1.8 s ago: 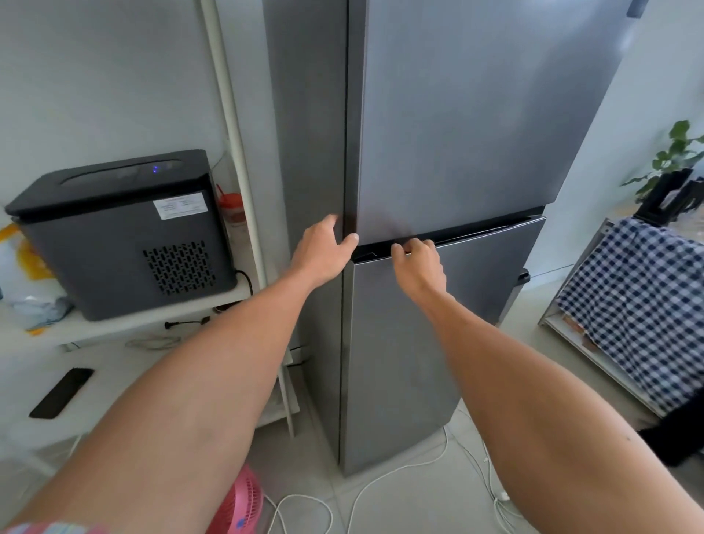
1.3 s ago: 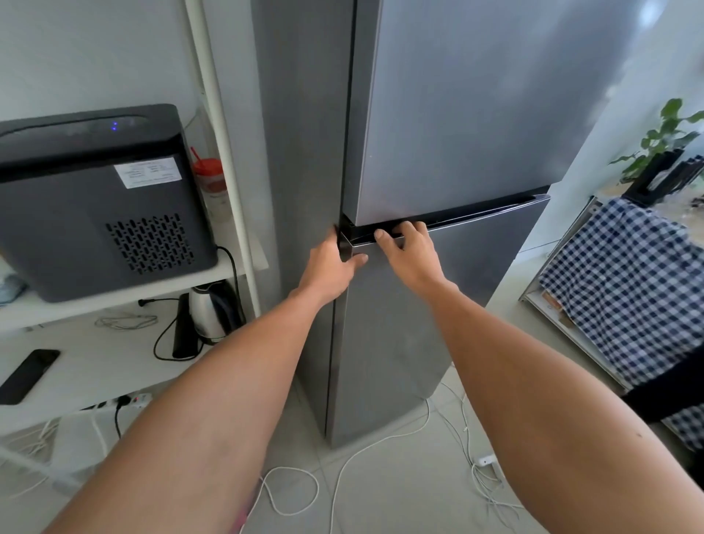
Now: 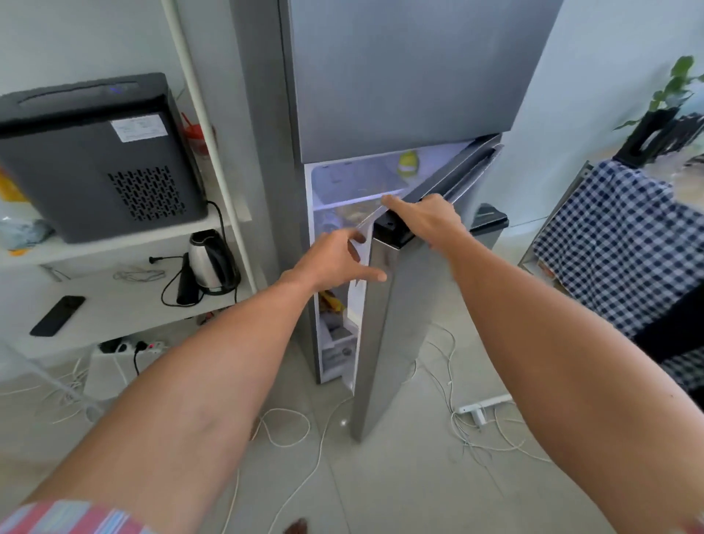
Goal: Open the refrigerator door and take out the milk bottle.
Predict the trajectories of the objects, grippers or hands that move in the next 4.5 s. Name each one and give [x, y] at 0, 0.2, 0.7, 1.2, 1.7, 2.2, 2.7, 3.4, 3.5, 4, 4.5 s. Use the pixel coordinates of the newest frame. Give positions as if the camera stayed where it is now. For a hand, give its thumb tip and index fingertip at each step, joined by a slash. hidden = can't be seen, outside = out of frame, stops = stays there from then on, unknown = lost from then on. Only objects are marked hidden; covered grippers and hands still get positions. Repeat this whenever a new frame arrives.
gray lower refrigerator door: [412, 303] [448, 310] [519, 315] [526, 280] [514, 275] [512, 270] [521, 278] [503, 318] [492, 323] [390, 311] [370, 277]
white plastic milk bottle: hidden hidden [537, 337] [537, 337] [537, 337] [535, 326] [517, 321] [450, 319] [426, 315] [295, 275] [259, 235]
blue bottle cap: hidden hidden [569, 301] [569, 301] [569, 301] [554, 291] [504, 274] [475, 260] [447, 254] [293, 212] [245, 169]
left hand: [390, 277]/[364, 245] [411, 295]/[397, 266] [519, 301]/[511, 295] [549, 296]/[552, 291] [517, 305]/[512, 314] [522, 319]/[542, 341] [463, 290]/[482, 312] [412, 255]/[420, 278] [390, 251]/[397, 274] [292, 220]/[294, 244] [252, 194]/[247, 218]
right hand: [385, 199]/[407, 222] [449, 229]/[469, 243] [619, 252]/[625, 272] [676, 256]/[676, 262] [673, 249]/[675, 264] [665, 252]/[671, 265] [668, 250]/[669, 263] [571, 262]/[582, 284] [530, 262]/[549, 281] [379, 241]/[393, 239] [345, 228]/[333, 184]

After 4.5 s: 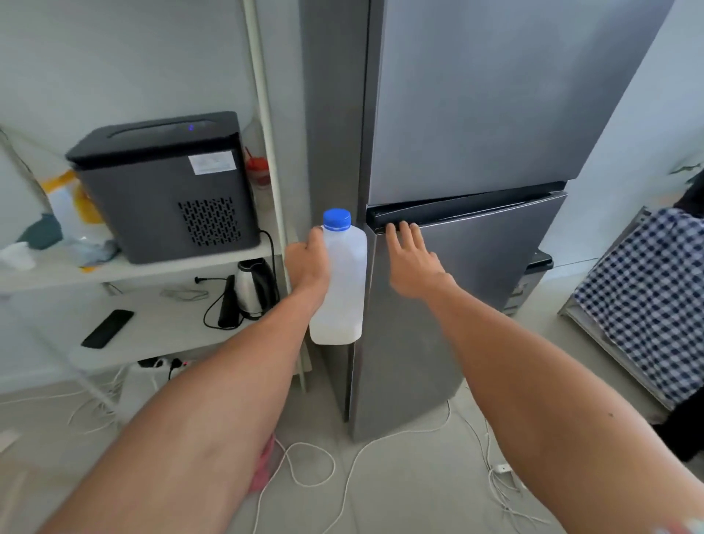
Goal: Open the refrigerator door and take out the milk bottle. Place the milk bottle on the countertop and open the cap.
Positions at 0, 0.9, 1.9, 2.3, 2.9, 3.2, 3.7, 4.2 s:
gray lower refrigerator door: [435, 325] [454, 288] [454, 288] [454, 288] hidden hidden hidden hidden
white plastic milk bottle: [338, 281] [379, 273] [534, 280] [693, 380] hidden hidden hidden hidden
blue bottle cap: [337, 218] [382, 209] [568, 219] outside hidden hidden hidden hidden
left hand: [320, 233]/[314, 257] [345, 228]/[336, 250] [527, 235]/[510, 256] outside/[693, 345] unknown
right hand: [406, 269]/[396, 225] [397, 267]/[387, 289] [548, 303]/[513, 312] outside/[669, 426] unknown

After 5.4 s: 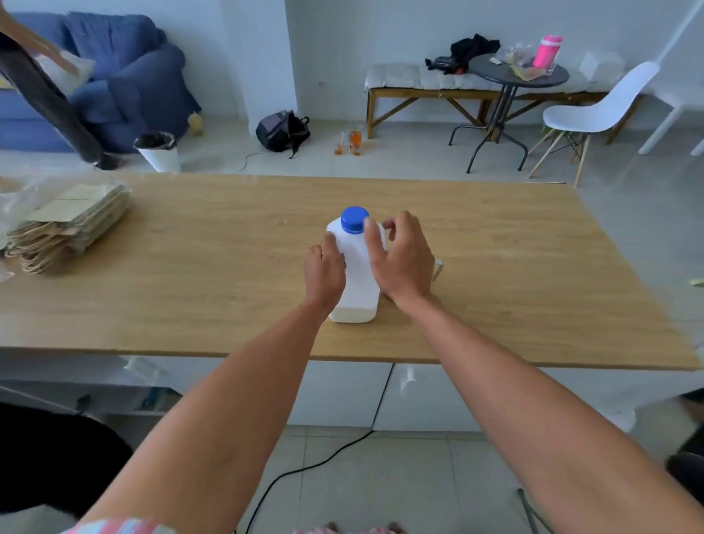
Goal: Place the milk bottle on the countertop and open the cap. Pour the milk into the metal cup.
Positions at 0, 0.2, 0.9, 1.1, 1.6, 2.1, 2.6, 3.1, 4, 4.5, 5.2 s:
white plastic milk bottle: [355, 271] [356, 273] [357, 271] [357, 271] [357, 268] [357, 269] [357, 266] [358, 265] [358, 266] [359, 267] [349, 287]
blue bottle cap: [354, 218] [355, 218] [355, 218] [355, 217] [353, 217] [354, 208] [416, 278] [403, 317] stops
left hand: [332, 242]/[326, 262] [330, 251]/[327, 264] [325, 252]/[329, 262] [325, 251]/[327, 263] [323, 251]/[331, 260] [323, 250]/[329, 262] [327, 249]/[331, 262] [328, 250]/[332, 265] [325, 248]/[332, 264] [330, 244]/[330, 261] [364, 227]/[352, 251]
right hand: [373, 221]/[385, 232] [338, 215]/[374, 222] [340, 217]/[377, 229] [342, 218]/[374, 224] [352, 221]/[351, 210] [356, 222]/[340, 209] [406, 286]/[418, 274] [392, 324]/[403, 312] [432, 272]/[429, 281] [423, 284]/[410, 287] [425, 286]/[415, 287]

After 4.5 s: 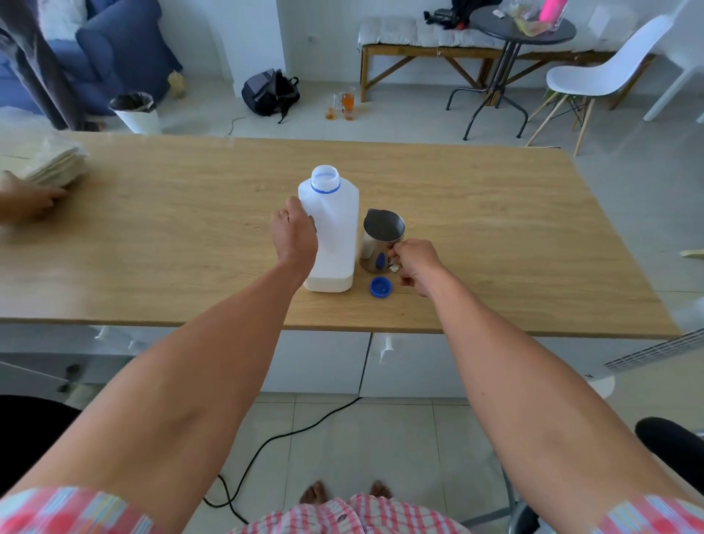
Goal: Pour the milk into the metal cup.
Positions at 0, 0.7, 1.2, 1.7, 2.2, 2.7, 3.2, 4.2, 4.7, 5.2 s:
white plastic milk bottle: [329, 232] [320, 253] [324, 257] [306, 247] [300, 242] [300, 236] stops
left hand: [297, 207]/[297, 225] [335, 189]/[323, 216] [342, 202]/[334, 224] [346, 200]/[336, 219] [349, 200]/[340, 215] stops

